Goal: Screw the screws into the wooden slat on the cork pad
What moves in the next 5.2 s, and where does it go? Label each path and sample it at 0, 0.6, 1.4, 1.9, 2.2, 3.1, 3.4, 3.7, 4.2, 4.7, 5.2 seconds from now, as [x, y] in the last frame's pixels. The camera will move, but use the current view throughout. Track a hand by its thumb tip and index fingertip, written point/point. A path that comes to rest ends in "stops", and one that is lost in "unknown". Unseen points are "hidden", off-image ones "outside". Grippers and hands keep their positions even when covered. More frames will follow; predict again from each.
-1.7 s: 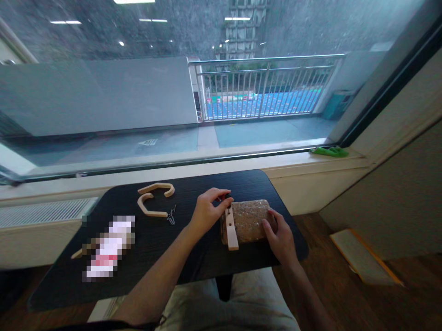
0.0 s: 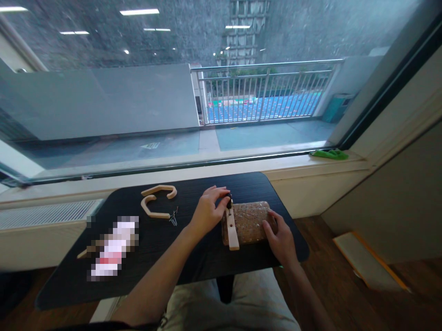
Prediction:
right hand: [265, 221]/[267, 212] [264, 221]/[266, 212] [265, 221]/[266, 212] [265, 221]/[266, 212] [265, 221]/[267, 212] [266, 221]/[267, 212] [253, 236]/[260, 216] [230, 254]/[238, 222] [231, 253]/[237, 226] [231, 255]/[237, 227] [236, 252]/[236, 229]

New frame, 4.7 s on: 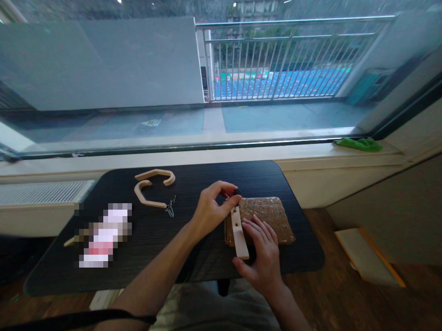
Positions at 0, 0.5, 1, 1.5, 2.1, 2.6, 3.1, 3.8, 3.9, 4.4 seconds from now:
left hand: [239, 196]/[237, 190] [240, 198]/[242, 194] [236, 191]/[243, 186] [241, 195]/[242, 183] [241, 198]/[243, 190] [240, 196]/[247, 191] [243, 197]/[242, 189] [239, 195]/[241, 192] [239, 195]/[243, 192] [241, 196]/[246, 196]
right hand: [233, 254]/[242, 225] [239, 255]/[240, 226] [241, 252]/[239, 229] stops

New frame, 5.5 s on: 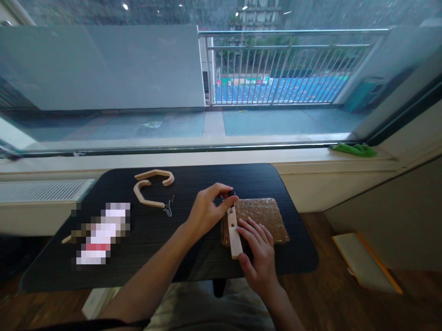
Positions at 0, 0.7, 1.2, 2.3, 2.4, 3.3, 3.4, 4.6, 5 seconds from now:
left hand: [236, 196]/[233, 191] [237, 198]/[236, 192] [237, 197]/[238, 191] [241, 202]/[244, 190] [240, 202]/[244, 190] [236, 200]/[243, 188] [239, 202]/[244, 191] [237, 201]/[245, 194] [235, 201]/[245, 195]
right hand: [239, 251]/[236, 229] [282, 223]/[278, 213] [271, 223]/[273, 212] stops

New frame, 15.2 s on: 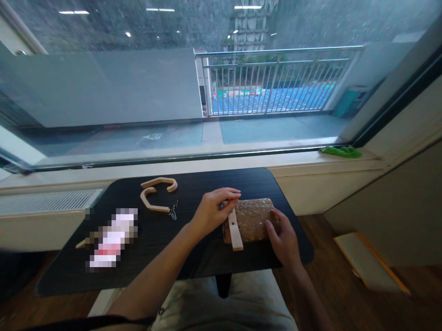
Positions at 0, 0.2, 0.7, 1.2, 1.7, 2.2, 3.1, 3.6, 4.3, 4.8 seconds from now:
small black-handled screwdriver: [228, 202] [227, 203] [230, 196] [230, 197] [231, 198] [232, 196] [169, 239] stops
left hand: [236, 201]/[242, 199] [238, 202]/[242, 200] [237, 199]/[237, 191] [236, 198]/[238, 195] [233, 197]/[240, 194] [237, 201]/[240, 190] [163, 228]/[162, 222] stops
right hand: [268, 221]/[269, 211] [268, 221]/[269, 211] [269, 221]/[270, 211] [269, 221]/[269, 211] [269, 221]/[270, 211] [270, 221]/[272, 212] [211, 203]/[211, 199] [183, 200]/[191, 200] [188, 202]/[185, 202] [187, 199]/[187, 202]

